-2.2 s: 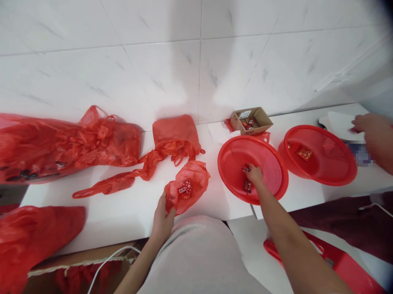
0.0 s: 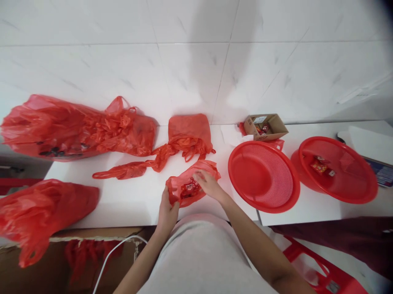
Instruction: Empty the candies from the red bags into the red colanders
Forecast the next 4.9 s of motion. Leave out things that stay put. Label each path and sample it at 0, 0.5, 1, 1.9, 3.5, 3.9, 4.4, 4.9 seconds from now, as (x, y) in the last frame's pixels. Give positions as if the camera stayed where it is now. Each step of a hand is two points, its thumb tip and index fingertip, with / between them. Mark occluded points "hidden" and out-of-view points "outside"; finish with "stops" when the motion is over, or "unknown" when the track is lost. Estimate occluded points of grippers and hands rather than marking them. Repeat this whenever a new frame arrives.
small red plastic bag: (192, 184) (191, 190) (183, 196) (195, 228) (186, 221) (184, 212) (185, 206) (183, 212)
left hand: (177, 202)/(169, 181) (170, 200)/(172, 194) (151, 190)/(154, 190) (196, 223)/(199, 222) (188, 204)/(200, 203) (183, 197)/(187, 204) (182, 212)/(192, 212) (181, 202)/(188, 196)
right hand: (196, 175)/(195, 173) (215, 177)/(214, 173) (220, 179)/(220, 173) (175, 227)/(162, 224) (186, 215)/(176, 209) (192, 205)/(185, 201) (189, 197)/(180, 193) (185, 200)/(185, 204)

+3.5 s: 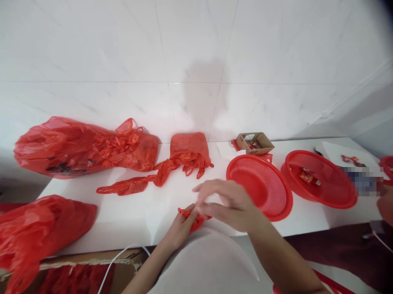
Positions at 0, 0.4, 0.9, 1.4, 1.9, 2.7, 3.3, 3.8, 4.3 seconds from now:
small red plastic bag: (196, 219) (192, 217) (193, 212) (190, 219) (183, 210) (192, 214) (191, 214) (191, 213) (194, 210)
left hand: (197, 206)/(206, 207) (190, 201)/(193, 210) (189, 218)/(199, 217) (187, 208)/(194, 203) (170, 203)/(174, 209) (185, 210)/(182, 208) (181, 212)/(178, 210) (182, 212)/(180, 212) (176, 211)/(175, 212)
right hand: (198, 208)/(190, 203) (198, 211)/(192, 207) (195, 202)/(188, 199) (191, 206)/(191, 211) (210, 189)/(209, 194) (199, 208)/(202, 206) (200, 205)/(201, 207) (206, 196)/(203, 201) (209, 192)/(206, 195)

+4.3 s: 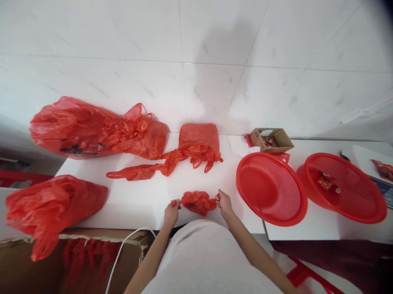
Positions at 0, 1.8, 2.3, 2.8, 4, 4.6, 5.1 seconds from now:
small red plastic bag: (198, 203) (141, 186) stops
small red plastic bag: (171, 162) (171, 162) (171, 162) (171, 162) (170, 162) (198, 207) (214, 191)
red plastic colander: (345, 187) (345, 187) (338, 174) (329, 159) (269, 187) stops
orange-red candy packet: (325, 184) (325, 184) (325, 184) (318, 156) (270, 184) stops
small gold and red candy: hidden hidden hidden (319, 137) (264, 171) stops
red and white candy packet: (327, 176) (327, 176) (327, 176) (325, 144) (274, 176) stops
dark red candy packet: hidden hidden hidden (327, 176) (277, 198) stops
left hand: (181, 201)/(180, 203) (193, 186)/(195, 182) (188, 193)/(189, 191) (192, 193)/(192, 190) (181, 177)/(179, 172) (198, 200)/(199, 194) (181, 181)/(182, 186)

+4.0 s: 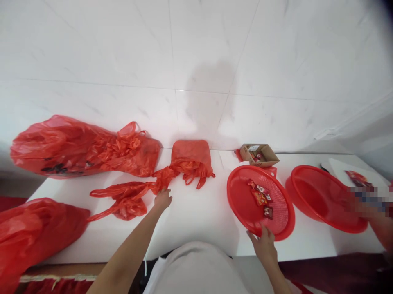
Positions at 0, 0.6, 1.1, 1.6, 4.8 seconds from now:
small red plastic bag: (162, 180) (191, 228) (207, 209) (199, 212) (205, 207)
small gold and red candy: (251, 185) (251, 185) (251, 185) (251, 185) (235, 189)
left hand: (173, 195)/(171, 190) (190, 220)/(192, 213) (172, 200)/(173, 205) unknown
right hand: (251, 230)/(258, 222) (199, 221)/(199, 209) (223, 197)/(221, 202) (217, 201)/(211, 200) (235, 183)/(231, 181)

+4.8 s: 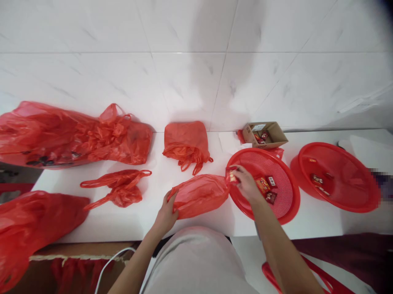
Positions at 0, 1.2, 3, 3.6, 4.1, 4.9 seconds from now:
small red plastic bag: (199, 195) (194, 191) (192, 196) (187, 199) stops
orange-red candy packet: (262, 185) (262, 185) (262, 185) (262, 185) (253, 185) (201, 188)
small gold and red candy: (232, 176) (185, 197) stops
dark red candy packet: (271, 198) hidden (262, 189) (184, 188) stops
left hand: (175, 210)/(178, 190) (174, 208)/(172, 189) (168, 204)/(172, 204) (167, 206)/(172, 198) (169, 204)/(173, 197) (170, 201)/(174, 195)
right hand: (231, 171)/(228, 168) (259, 180)/(272, 176) (253, 187)/(258, 185) (195, 190)/(198, 183) (252, 184)/(257, 182) (195, 194)/(199, 180)

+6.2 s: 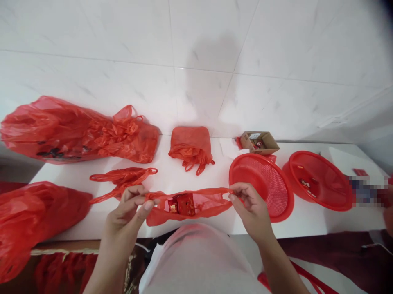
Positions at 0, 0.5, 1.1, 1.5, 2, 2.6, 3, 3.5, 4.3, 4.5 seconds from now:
small red plastic bag: (187, 206) (181, 211) (192, 216) (195, 210) (197, 216) (191, 197) (186, 211) (192, 208) stops
left hand: (154, 201)/(156, 203) (196, 227)/(200, 230) (197, 204)/(198, 217) (200, 216)/(206, 219) (189, 205)/(195, 202) (163, 206)/(166, 212) (184, 200)/(189, 197) (179, 191)/(182, 191) (185, 196)/(182, 193) (185, 195)/(183, 192)
right hand: (230, 194)/(230, 190) (191, 227)/(183, 227) (206, 213)/(202, 211) (200, 217)/(198, 213) (197, 205)/(193, 209) (218, 185)/(216, 192) (194, 213)/(197, 208) (204, 199)/(208, 200) (202, 198)/(205, 195) (202, 199)/(205, 196)

